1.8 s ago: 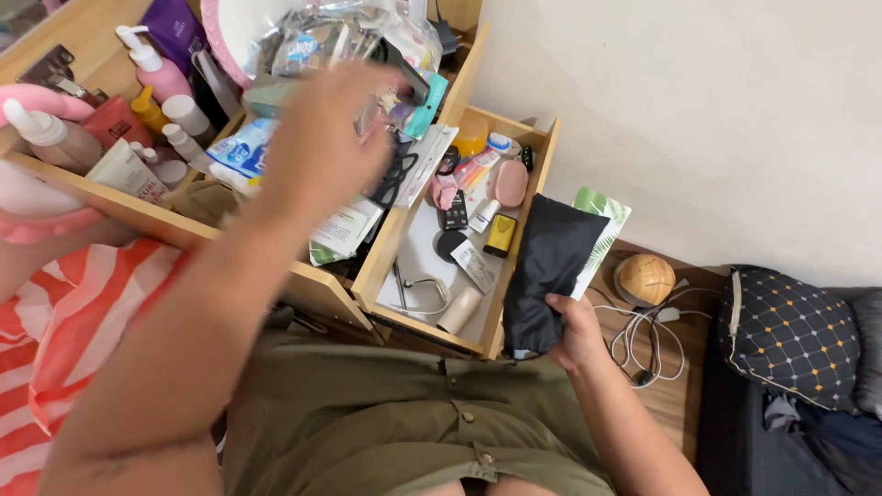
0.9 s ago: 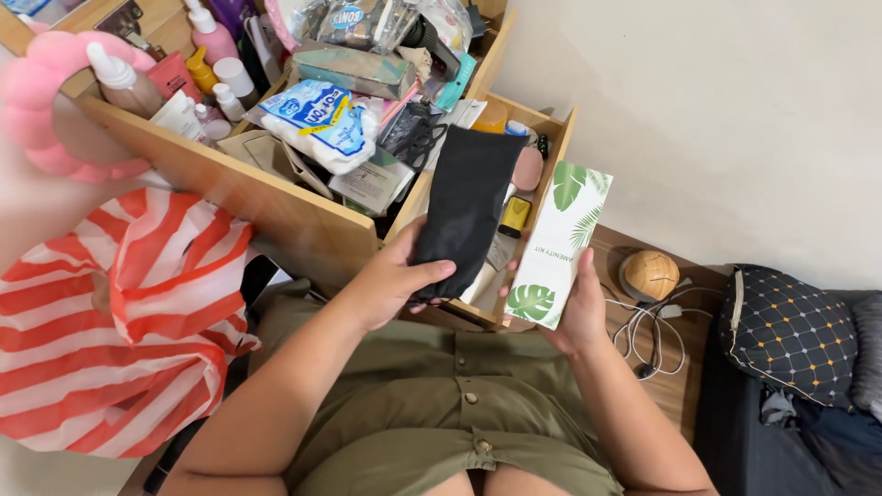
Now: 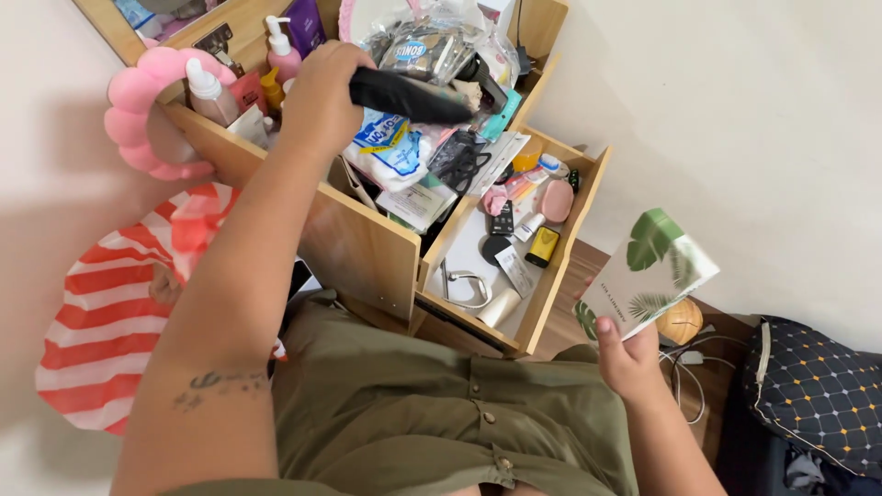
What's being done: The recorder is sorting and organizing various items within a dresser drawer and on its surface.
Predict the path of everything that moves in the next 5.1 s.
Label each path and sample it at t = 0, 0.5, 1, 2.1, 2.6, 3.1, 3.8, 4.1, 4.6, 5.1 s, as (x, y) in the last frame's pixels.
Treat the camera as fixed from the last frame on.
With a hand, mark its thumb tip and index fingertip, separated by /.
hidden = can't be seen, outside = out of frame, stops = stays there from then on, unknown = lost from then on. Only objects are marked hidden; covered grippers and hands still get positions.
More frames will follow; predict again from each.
black drawstring pouch: (402, 95) (403, 120) (383, 117) stops
white leaf-print amenity kit box: (644, 276) (556, 268) (463, 232) (311, 187) (355, 203) stops
black wristband watch: (497, 170) (497, 170) (497, 170) (497, 170) (497, 170) (497, 170) (494, 197) (488, 215) (477, 245) (477, 245)
left hand: (351, 99)/(365, 70) (363, 107)/(390, 67) (415, 222)/(449, 186) (270, 178)/(293, 172) (432, 265)/(449, 225) (506, 276)/(512, 260) (492, 253)/(491, 240) (492, 269)/(486, 249) (495, 295)/(489, 268) (474, 311)/(468, 281)
right hand: (602, 317)/(597, 286) (560, 312)/(578, 255) (480, 280)/(496, 220) (569, 275)/(581, 238) (577, 291)/(588, 255) (583, 306)/(589, 272) (559, 249)/(552, 222) (518, 213)/(508, 190) (508, 220)/(490, 190) (491, 254)/(466, 227)

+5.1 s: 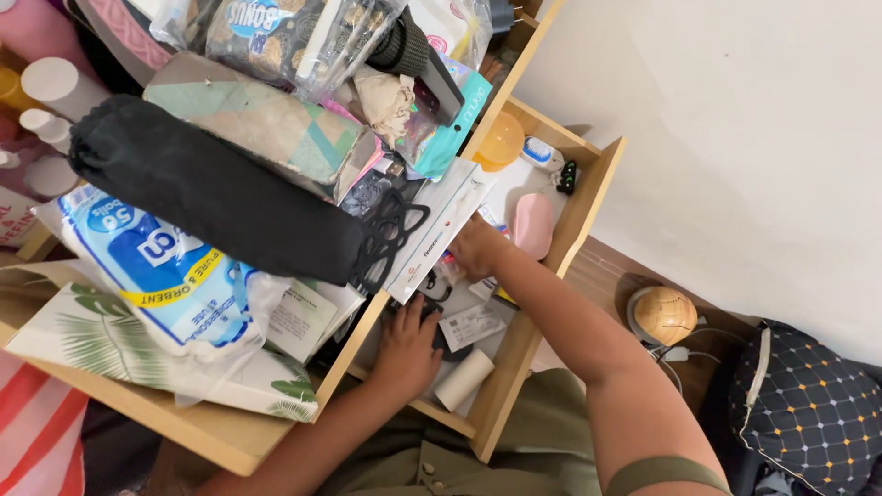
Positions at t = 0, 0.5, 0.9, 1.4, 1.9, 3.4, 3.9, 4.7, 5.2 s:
pack of pastel highlighters: hidden (516, 239) (504, 338) (484, 401) (230, 258) (112, 314) stops
clear pack of red and blue pens: hidden (527, 228) (526, 358) (533, 437) (535, 461) (235, 323) (53, 376) stops
green pen: hidden hidden (527, 295) (529, 355) (532, 446) outside outside (150, 319) (96, 335)
small black labelled box: hidden (403, 298) (414, 323) stops
left hand: (439, 354)/(434, 314) (453, 350)/(439, 301) (485, 392)/(492, 319) (465, 415)/(481, 377) (153, 233)/(192, 145) (248, 236)/(304, 234) (391, 451)/(400, 376) (192, 146)/(178, 141) (189, 162)/(177, 160)
right hand: (466, 270)/(437, 233) (496, 261)/(508, 203) (514, 306)/(504, 300) (527, 366)/(506, 346) (586, 359)/(528, 361) (494, 392)/(477, 360) (433, 408)/(439, 364) (479, 398)/(472, 374) (502, 395)/(488, 375)

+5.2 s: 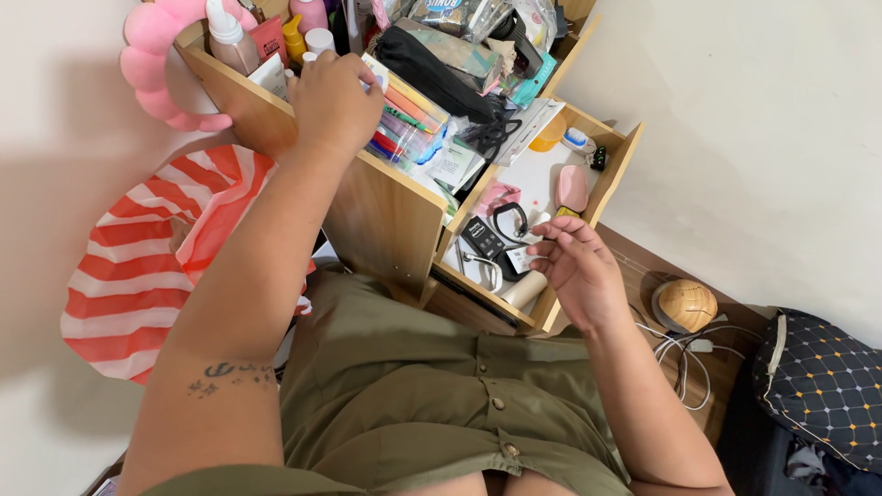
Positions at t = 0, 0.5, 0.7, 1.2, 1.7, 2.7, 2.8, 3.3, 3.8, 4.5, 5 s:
small clear plastic wrapper: hidden hidden hidden hidden hidden (526, 221) (534, 227) (404, 285) (244, 245) hidden hidden
black wristband watch: (510, 222) (510, 222) (510, 222) (508, 224) (482, 258) hidden hidden hidden hidden hidden (486, 270)
left hand: (373, 87)/(366, 86) (531, 226)/(530, 217) (504, 277)/(507, 269) (469, 287)/(475, 275) (487, 270)/(479, 252) (498, 288)/(472, 251) (501, 287)/(479, 249) (387, 291)/(386, 285) (243, 251)/(245, 242) (232, 265)/(241, 253) unknown
right hand: (566, 235)/(556, 224) (664, 238)/(655, 229) (635, 249)/(628, 239) (507, 276)/(502, 259) (510, 307)/(490, 288) (529, 221)/(521, 228) (531, 232)/(522, 240) (444, 315)/(428, 310) (312, 313)/(275, 272) (370, 274)/(332, 254) (496, 220)/(467, 208)

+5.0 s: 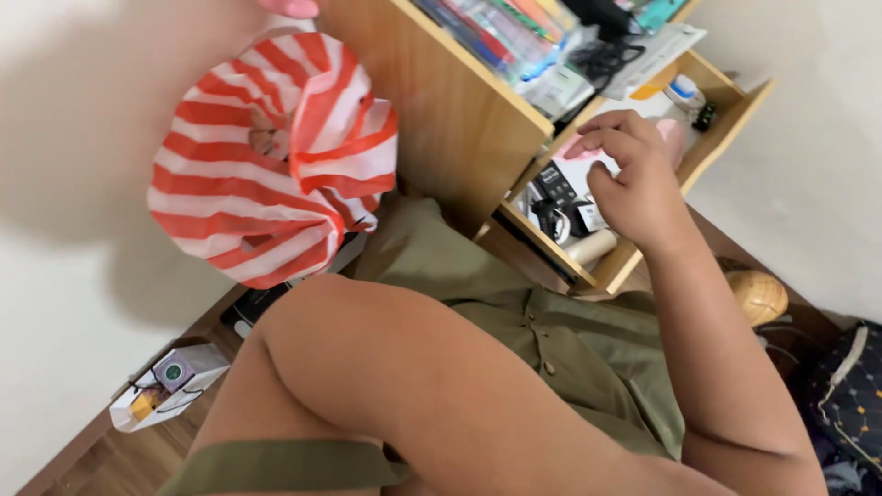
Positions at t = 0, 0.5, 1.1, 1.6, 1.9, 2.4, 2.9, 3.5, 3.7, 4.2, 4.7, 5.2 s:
round orange container: (655, 85) (655, 85) (655, 85) (655, 85) (655, 85) (655, 85) (655, 85) (642, 84) (639, 87) (637, 136) (769, 104) outside
white and blue pumice brush: (685, 92) (685, 92) (685, 92) (685, 92) (685, 92) (659, 113) (648, 121) (702, 112) (748, 144) (711, 200) (728, 201) (673, 225)
black hair claw clip: (704, 117) (704, 117) (704, 117) (704, 117) (704, 117) hidden hidden (690, 145) (732, 178) (699, 234) (699, 243) (663, 275)
pink oval case: (670, 138) (670, 138) (670, 138) (627, 174) (608, 195) (610, 178) (616, 175) (598, 187) stops
small pink cloth: (594, 151) (594, 151) (590, 155) (563, 175) stops
right hand: (598, 173)/(570, 155) (607, 204)/(583, 186) (624, 241)/(615, 226) (653, 252)/(639, 235) (666, 230)/(655, 213) (643, 149)/(663, 118) (631, 150)/(659, 140) (679, 131)/(677, 147) (725, 166)/(712, 171) (692, 226)/(680, 223) (707, 224)/(687, 222) (660, 243)/(643, 235)

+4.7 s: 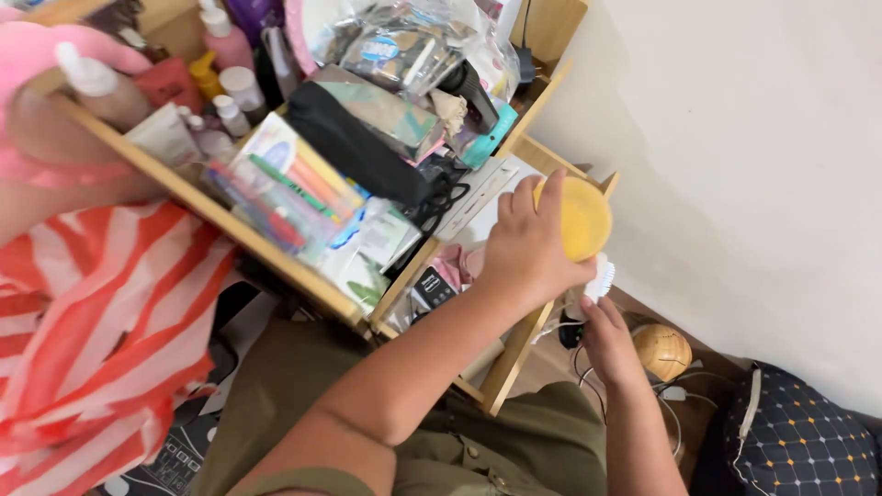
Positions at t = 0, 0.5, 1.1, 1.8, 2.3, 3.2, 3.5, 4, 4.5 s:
round orange container: (573, 218) (405, 79) (412, 82) (412, 87) (404, 102) (407, 99) (409, 96) (408, 93) (417, 101)
white and blue pumice brush: (595, 280) (547, 315) (565, 317) (562, 318) (571, 312) (563, 308) (544, 285) (530, 249) (540, 241)
black hair claw clip: (571, 332) (535, 376) (544, 379) (544, 378) (552, 367) (547, 366) (528, 344) (514, 310) (519, 306)
left hand: (588, 262)/(553, 166) (420, 111)/outside (424, 113)/(410, 45) (445, 82)/(394, 50) (463, 83)/(409, 39) (452, 82)/(428, 21) (445, 90)/(426, 29) (444, 97)/(446, 43) (463, 79)/(451, 5)
right hand: (586, 299)/(572, 295) (542, 329)/(530, 317) (559, 331)/(548, 309) (553, 332)/(545, 312) (561, 329)/(551, 313) (554, 326)/(545, 311) (535, 304)/(526, 296) (524, 270)/(516, 258) (533, 261)/(524, 239)

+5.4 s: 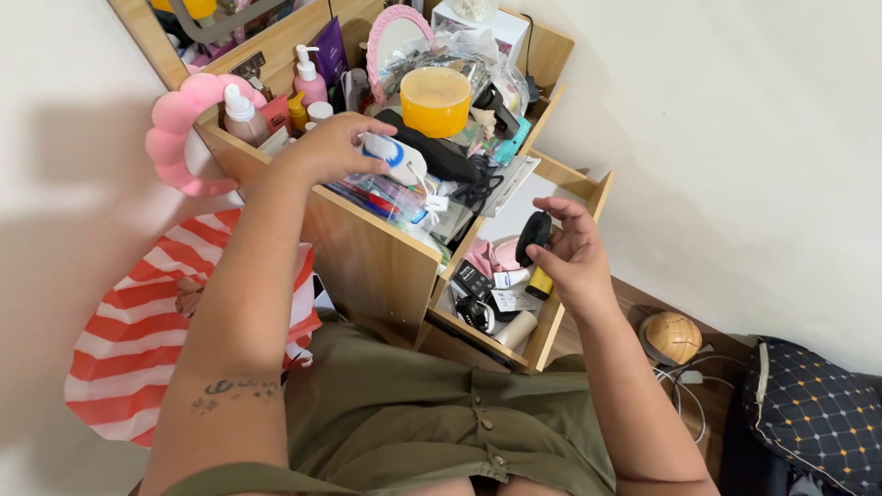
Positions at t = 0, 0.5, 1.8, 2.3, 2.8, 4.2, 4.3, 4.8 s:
white and blue pumice brush: (394, 156) (362, 136) stops
black hair claw clip: (533, 238) (526, 244) (604, 282) (381, 184) (368, 175) (314, 185) stops
white printed tag: (514, 299) (514, 299) (514, 299) (514, 299) (514, 299) (504, 286) (509, 280) (487, 332)
left hand: (387, 174)/(392, 136) (527, 276)/(535, 208) (560, 317)/(556, 289) (376, 197)/(384, 172) (355, 182)/(366, 166) (485, 288)/(495, 285) (487, 282)/(496, 277) (479, 327)/(479, 313)
right hand: (531, 251)/(545, 204) (539, 251)/(554, 204) (631, 278)/(622, 269) (571, 239)/(561, 253) (602, 264)/(592, 277) (578, 283)/(573, 277) (561, 281)/(559, 270) (501, 304)/(497, 296)

